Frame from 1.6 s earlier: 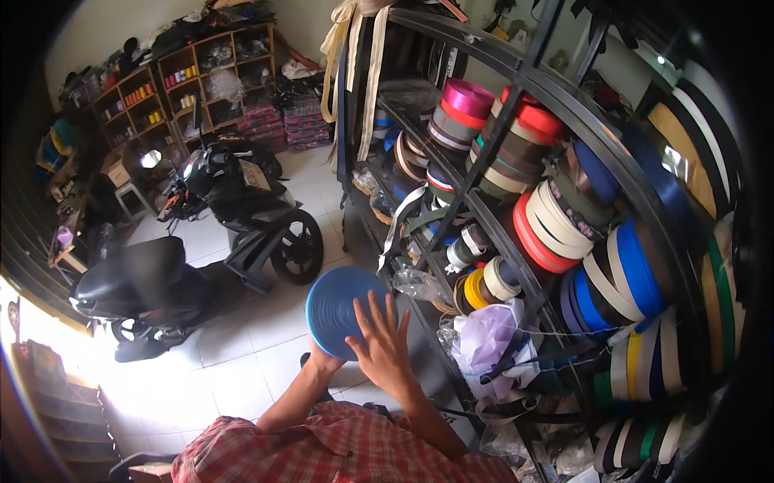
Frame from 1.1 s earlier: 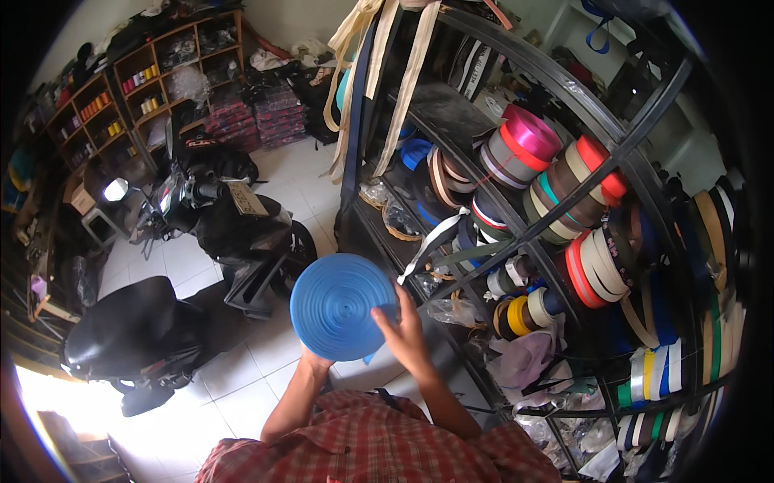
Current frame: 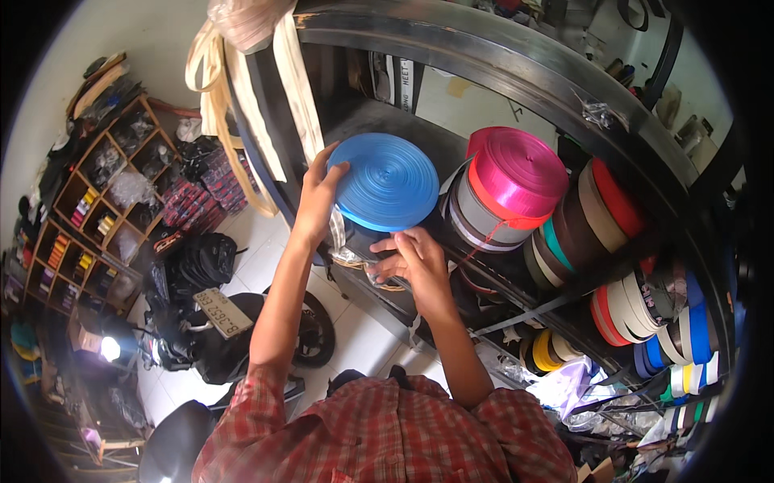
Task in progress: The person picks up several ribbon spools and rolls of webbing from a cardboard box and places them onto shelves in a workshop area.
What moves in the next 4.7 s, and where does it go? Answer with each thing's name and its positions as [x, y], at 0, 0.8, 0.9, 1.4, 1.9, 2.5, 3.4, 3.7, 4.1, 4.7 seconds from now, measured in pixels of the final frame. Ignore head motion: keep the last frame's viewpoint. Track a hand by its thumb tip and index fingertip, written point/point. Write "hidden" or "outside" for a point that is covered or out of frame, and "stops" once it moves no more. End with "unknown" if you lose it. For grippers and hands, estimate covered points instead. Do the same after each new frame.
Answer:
blue webbing roll: [382, 181] [416, 176] [419, 178] [351, 201] [504, 33] [671, 145] [693, 176] [701, 188] stops
left hand: [344, 166]/[342, 147] [413, 159]/[411, 127] [410, 157]/[406, 133] [320, 263]/[308, 199] [424, 125]/[342, 7] [639, 120]/[622, 82] [651, 113]/[669, 113] [630, 160]/[642, 141] [462, 116]/[486, 130] [471, 142]/[484, 152]
right hand: [403, 234]/[394, 232] [403, 232]/[414, 220] [409, 232]/[420, 222] [364, 289]/[418, 253] [437, 387]/[502, 326] [510, 446]/[533, 426] [495, 419]/[501, 401] [494, 403]/[498, 386] [499, 265]/[532, 247] [508, 223]/[554, 214]

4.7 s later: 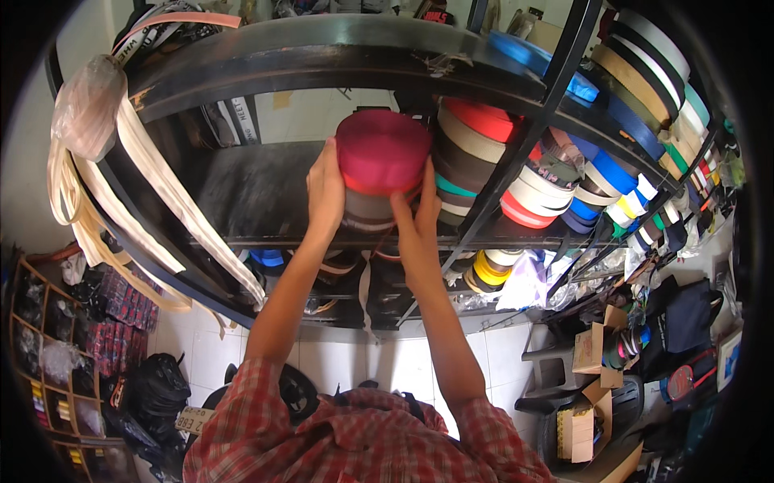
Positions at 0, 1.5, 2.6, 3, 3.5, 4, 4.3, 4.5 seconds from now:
stack of pink, red and grey ribbon rolls: [381, 167] [656, 87] [560, 33] [623, 66] hidden hidden hidden hidden
right hand: [395, 192]/[429, 161] [685, 75]/[683, 56] [581, 11]/outside [618, 51]/[596, 31] [588, 335]/[580, 330] [572, 440]/[570, 434] [586, 466]/[584, 461] [592, 470]/[589, 465]

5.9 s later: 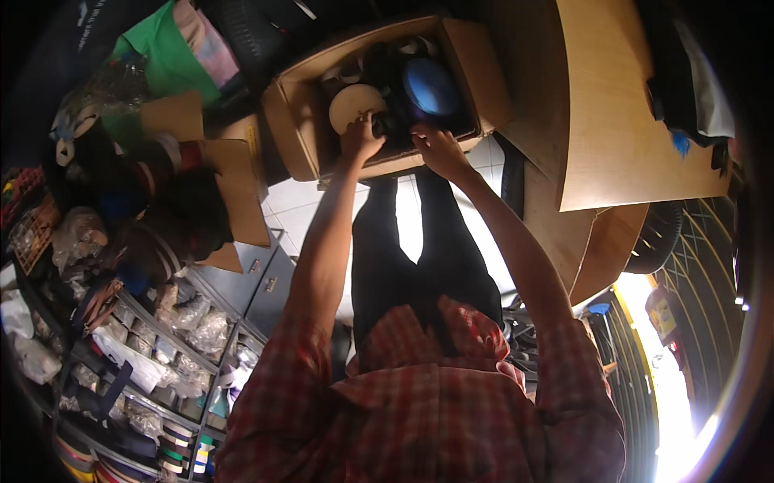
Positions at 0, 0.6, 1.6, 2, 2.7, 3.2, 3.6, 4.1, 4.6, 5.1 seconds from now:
dark green webbing strap: [383, 124] [325, 208] hidden [477, 150] [367, 245] [393, 265] [311, 224] [418, 410] [239, 329] [360, 268]
left hand: [384, 134]/[372, 114] [320, 228]/[319, 222] unknown
right hand: [415, 139]/[413, 135] [344, 185]/[347, 171] [374, 124]/[381, 167] [546, 465]/[407, 422] unknown

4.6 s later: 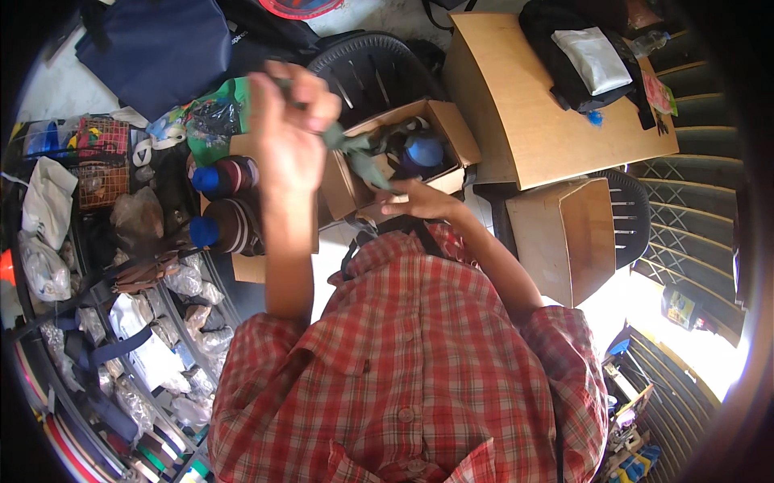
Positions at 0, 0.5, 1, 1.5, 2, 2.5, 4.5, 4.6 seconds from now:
dark green webbing strap: [353, 152] [406, 134] [370, 170] [385, 139] [403, 105] [334, 141] [325, 134] [327, 143]
left hand: [251, 79]/[283, 77] [403, 174]/[405, 165] [300, 120]/[339, 126] [394, 180]/[386, 107] [421, 172]/[422, 174] [259, 125]/[286, 99] [157, 123]/[166, 106] [152, 130]/[160, 113]
right hand: [390, 206]/[386, 199] [478, 110]/[456, 104] [390, 212]/[383, 195] [420, 127]/[419, 146] [444, 21]/[410, 6] [409, 186]/[410, 174] [471, 143]/[468, 135] [468, 144]/[467, 136]

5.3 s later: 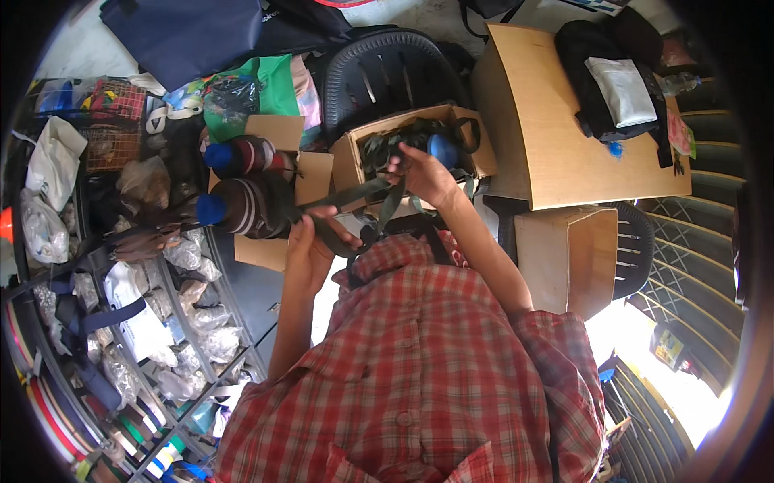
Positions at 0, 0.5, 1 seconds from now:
dark green webbing strap: [369, 191] [383, 168] [387, 190]
left hand: [297, 215]/[329, 206] [328, 175]/[338, 159] [390, 171]/[403, 162]
right hand: [404, 141]/[394, 153] [403, 182]/[393, 176] [421, 211]/[409, 211]

